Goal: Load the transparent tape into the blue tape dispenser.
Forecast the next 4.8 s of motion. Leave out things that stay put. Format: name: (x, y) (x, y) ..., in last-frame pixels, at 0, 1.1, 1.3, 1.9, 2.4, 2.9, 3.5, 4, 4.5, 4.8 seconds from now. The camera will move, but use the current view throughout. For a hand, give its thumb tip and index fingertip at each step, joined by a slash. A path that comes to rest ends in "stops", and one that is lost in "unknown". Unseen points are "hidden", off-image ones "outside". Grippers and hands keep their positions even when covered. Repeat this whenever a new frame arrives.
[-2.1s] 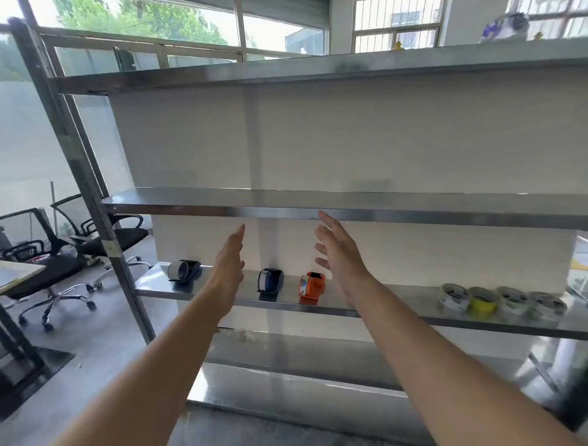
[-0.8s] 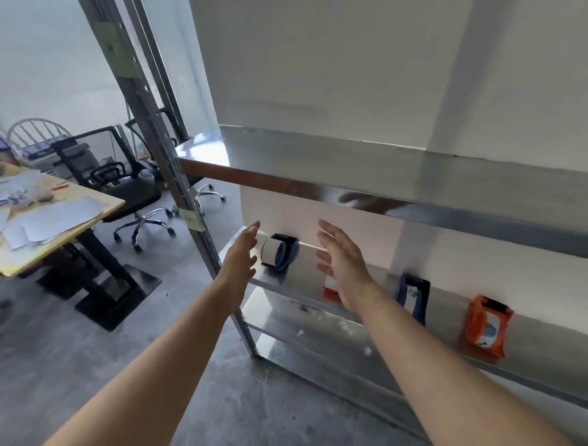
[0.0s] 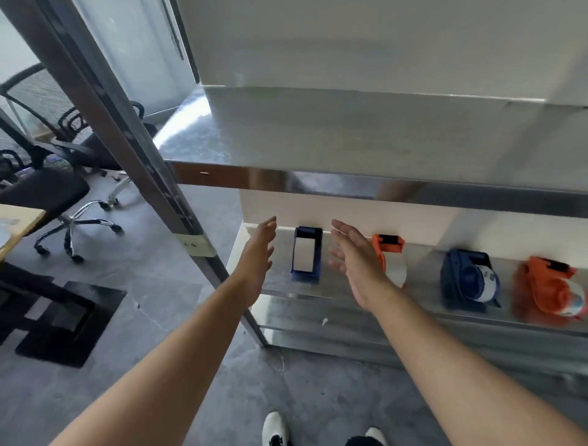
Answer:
blue tape dispenser: (307, 251) (307, 251) (308, 253) (320, 260) (311, 255) (308, 255) (310, 256) (310, 255) (311, 247) (309, 245)
nearly empty white tape roll: (304, 255) (304, 255) (305, 255) (309, 264) (301, 265) (299, 265) (298, 265) (298, 265) (298, 262) (298, 255)
left hand: (273, 220)/(276, 216) (296, 227)/(305, 234) (297, 236)/(303, 239) (290, 256)/(298, 253) (291, 252)/(294, 251) (284, 259)/(287, 252) (281, 258)/(284, 250) (285, 256)/(285, 247) (282, 260)/(286, 252) (278, 261)/(285, 249)
right hand: (336, 231)/(332, 220) (329, 248)/(324, 246) (329, 253)/(323, 250) (320, 269)/(329, 256) (310, 262)/(322, 250) (308, 258)/(320, 247) (325, 257)/(325, 242) (326, 247)/(332, 226) (303, 261)/(312, 254) (305, 253)/(311, 248)

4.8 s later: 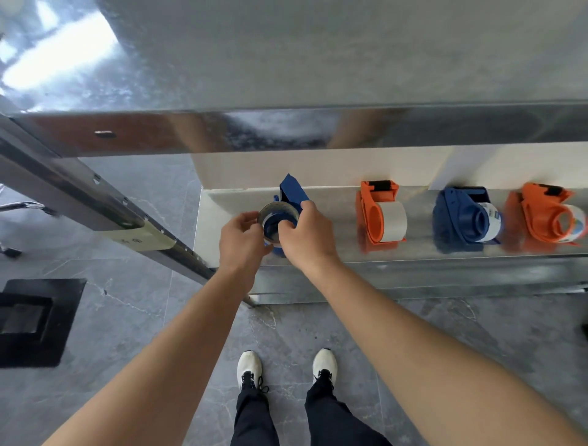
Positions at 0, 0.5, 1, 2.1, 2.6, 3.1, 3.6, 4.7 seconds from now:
blue tape dispenser: (289, 207) (287, 222) (287, 222) (287, 222) (287, 222) (287, 222) hidden hidden
nearly empty white tape roll: (278, 222) (289, 207) (303, 235) outside outside outside outside outside
left hand: (255, 234)/(262, 217) (257, 221)/(269, 201) (257, 240)/(272, 211) outside outside outside outside outside
right hand: (289, 221)/(295, 213) (307, 195)/(302, 195) (328, 235)/(332, 215) outside outside outside outside outside

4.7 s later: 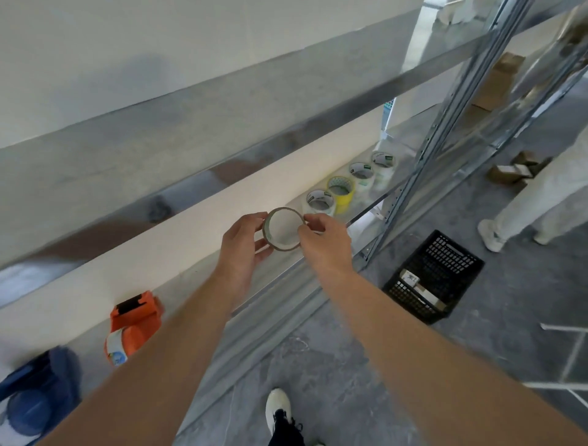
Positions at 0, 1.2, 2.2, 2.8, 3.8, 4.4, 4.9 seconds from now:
nearly empty white tape roll: (284, 229) (293, 223) (297, 226) stops
transparent tape roll: (320, 203) (320, 203) (320, 203) (317, 199) (325, 182) (270, 258) (218, 301)
left hand: (261, 223)/(270, 219) (281, 214)/(286, 211) (316, 170)/(319, 178) (312, 176)/(319, 178) (317, 172)/(319, 169) (241, 271)/(253, 257) (170, 348)/(182, 318)
right hand: (305, 225)/(303, 215) (306, 218)/(306, 218) (342, 196)/(344, 197) (335, 186)/(333, 190) (346, 167)/(352, 172) (292, 251)/(286, 227) (242, 298)/(229, 270)

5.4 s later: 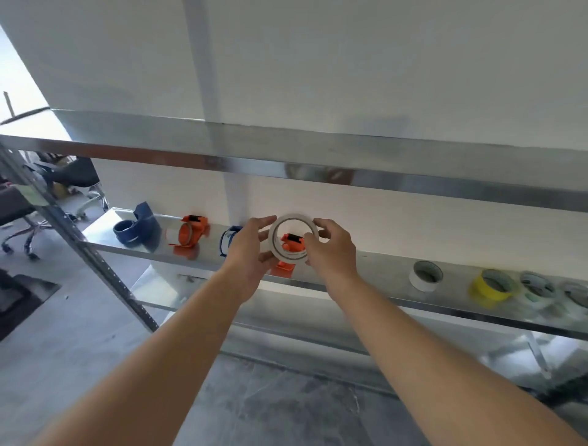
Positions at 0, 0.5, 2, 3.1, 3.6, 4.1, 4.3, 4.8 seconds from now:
transparent tape roll: (294, 238) (212, 224) (83, 209) (40, 189) (21, 178) (15, 172) (12, 170) (9, 167)
left hand: (265, 226)/(276, 222) (183, 213)/(196, 209) (55, 209)/(67, 209) (39, 200)/(42, 189) (24, 181)/(29, 165) (24, 171)/(30, 157) (19, 165)/(26, 154) (12, 162)/(18, 154)
right hand: (308, 231)/(312, 218) (233, 215)/(238, 205) (99, 208)/(103, 202) (56, 184)/(70, 180) (43, 177)/(61, 176) (39, 174)/(42, 152) (36, 167)/(42, 151) (40, 166)/(48, 154)

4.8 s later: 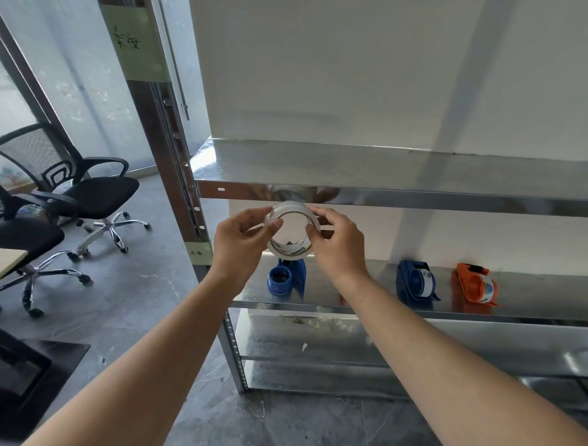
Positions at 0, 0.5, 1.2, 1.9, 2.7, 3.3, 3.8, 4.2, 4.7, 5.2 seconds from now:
transparent tape roll: (292, 231) (297, 236) (291, 247) (288, 258) (291, 264) (287, 266) (281, 262) (272, 265) (271, 266) (277, 264)
left hand: (279, 222)/(275, 210) (285, 227)/(275, 217) (286, 245)/(276, 224) (289, 258)/(276, 231) (287, 261)/(277, 238) (285, 261)/(278, 240) (277, 256)/(270, 237) (268, 252)/(260, 240) (266, 251)/(258, 252) (266, 263)/(263, 259)
right hand: (306, 223)/(309, 206) (306, 224)/(307, 205) (298, 227)/(304, 225) (292, 239)/(300, 243) (308, 240)/(313, 247) (300, 235)/(306, 244) (300, 238)/(300, 247) (299, 231)/(292, 247) (284, 256)/(285, 253) (294, 258)/(291, 256)

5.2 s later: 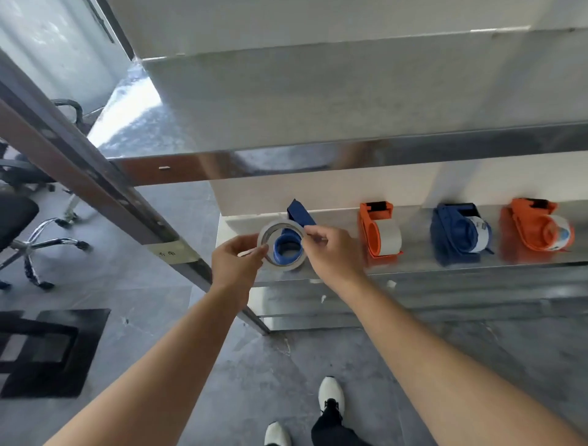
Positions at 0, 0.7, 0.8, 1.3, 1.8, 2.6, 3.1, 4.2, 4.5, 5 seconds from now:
blue tape dispenser: (293, 235) (293, 235) (293, 235) (293, 235) (293, 235) (299, 238) (303, 240) stops
transparent tape roll: (283, 245) (286, 240) (287, 241) (290, 243) (291, 249) (289, 246) (290, 251) (291, 254) (290, 254) (296, 254)
left hand: (268, 245)/(263, 238) (271, 244)/(270, 234) (272, 244)/(272, 235) (275, 248)/(277, 238) (273, 245)/(268, 241) (275, 243)/(275, 244) (274, 237)/(273, 246) (294, 249)/(294, 252) (294, 256)/(292, 255) (296, 277)/(299, 254)
right hand: (306, 236)/(301, 232) (296, 239)/(294, 233) (297, 240)/(296, 231) (294, 244)/(303, 228) (319, 225)/(319, 221) (306, 240)/(311, 227) (316, 253)/(318, 231) (298, 227)/(301, 227) (307, 222)/(303, 222) (308, 215)/(305, 218)

